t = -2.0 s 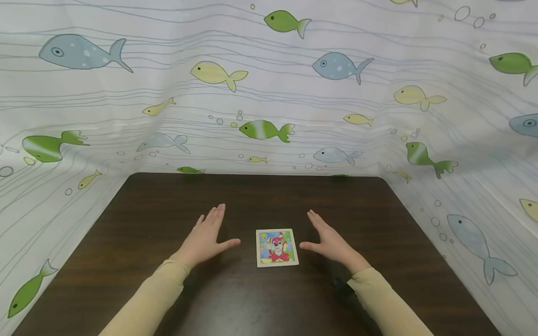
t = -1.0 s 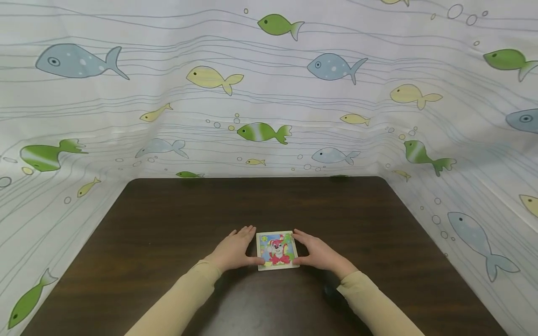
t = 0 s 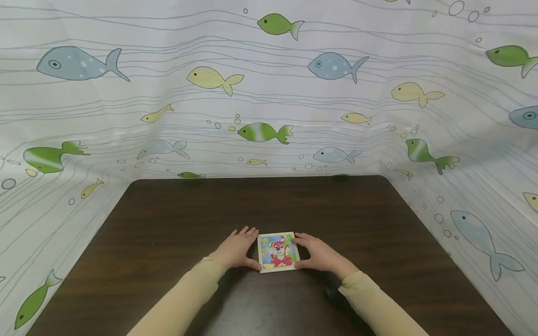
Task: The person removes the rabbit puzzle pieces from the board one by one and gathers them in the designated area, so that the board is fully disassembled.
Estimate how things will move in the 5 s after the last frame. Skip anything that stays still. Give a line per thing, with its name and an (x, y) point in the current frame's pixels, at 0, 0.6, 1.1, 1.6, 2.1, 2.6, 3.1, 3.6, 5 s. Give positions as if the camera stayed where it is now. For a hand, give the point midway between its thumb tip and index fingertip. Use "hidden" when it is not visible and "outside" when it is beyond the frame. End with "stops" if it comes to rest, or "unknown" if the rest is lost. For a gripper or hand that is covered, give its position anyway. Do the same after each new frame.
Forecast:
right hand: (288, 255) (287, 257) (287, 257) (287, 257) (278, 252) (269, 248) (263, 244) (257, 246) (257, 249)

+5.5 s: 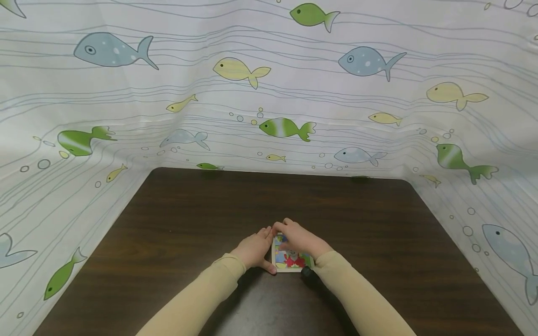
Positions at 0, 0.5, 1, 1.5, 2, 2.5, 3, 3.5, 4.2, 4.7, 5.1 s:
blue puzzle piece with yellow sun: (279, 240) (280, 239) (282, 238) (301, 232) (320, 236) (318, 238) (318, 239) (318, 239) (317, 239) (317, 242) hidden
right hand: (271, 245) (274, 236) (277, 234) (296, 231) (315, 233) (313, 235) (312, 235) (312, 234) (309, 234) (299, 233) (292, 235)

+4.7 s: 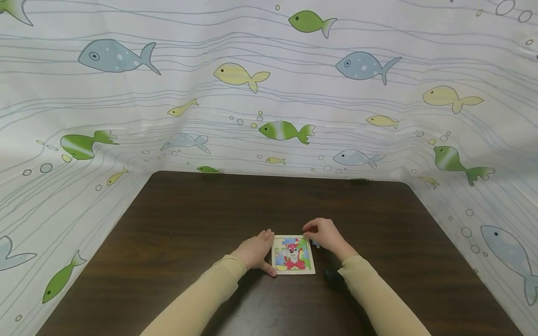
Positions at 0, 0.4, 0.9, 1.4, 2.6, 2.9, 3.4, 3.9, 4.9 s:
right hand: (299, 235) (292, 237) (284, 245) stops

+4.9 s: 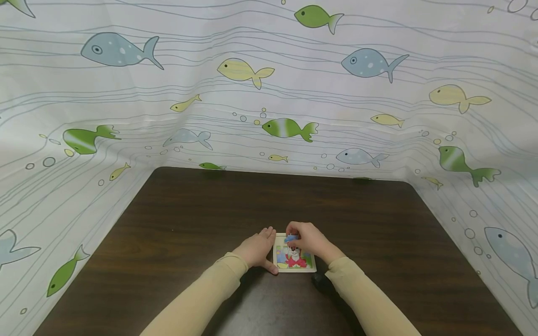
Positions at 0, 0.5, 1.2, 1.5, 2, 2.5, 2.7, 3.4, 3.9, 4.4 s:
blue and red puzzle piece: (292, 239) (292, 240) (292, 240) (292, 241) (298, 240) (304, 241) (307, 240) (322, 238) (330, 238) (337, 239)
right hand: (283, 243) (283, 243) (283, 238) (285, 239) (292, 238) (299, 237) (302, 237) (317, 235) (324, 236) (332, 237)

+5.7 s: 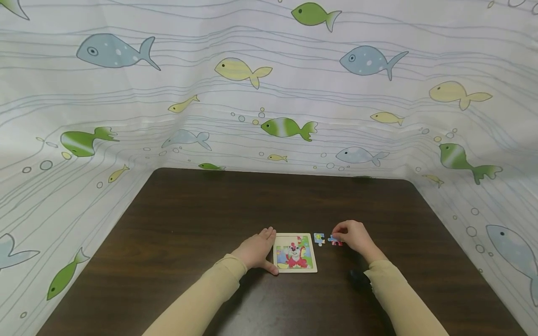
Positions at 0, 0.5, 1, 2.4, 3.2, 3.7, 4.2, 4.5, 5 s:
right hand: (330, 238) (331, 237) (328, 236) (298, 241) stops

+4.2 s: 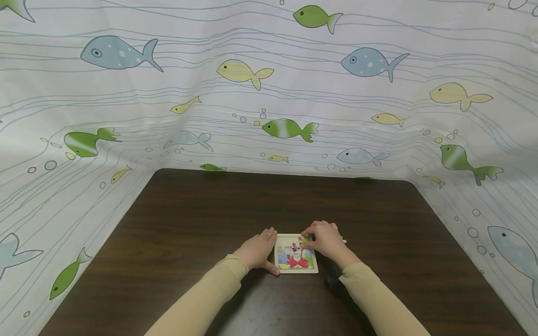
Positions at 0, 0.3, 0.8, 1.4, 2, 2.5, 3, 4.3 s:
green puzzle piece with pink patch: (305, 240) (306, 239) (306, 239) (306, 239) (307, 238) (313, 240) (322, 240) (345, 241)
right hand: (297, 244) (297, 245) (298, 245) (299, 240) (301, 235) (308, 235) (318, 235) (341, 236)

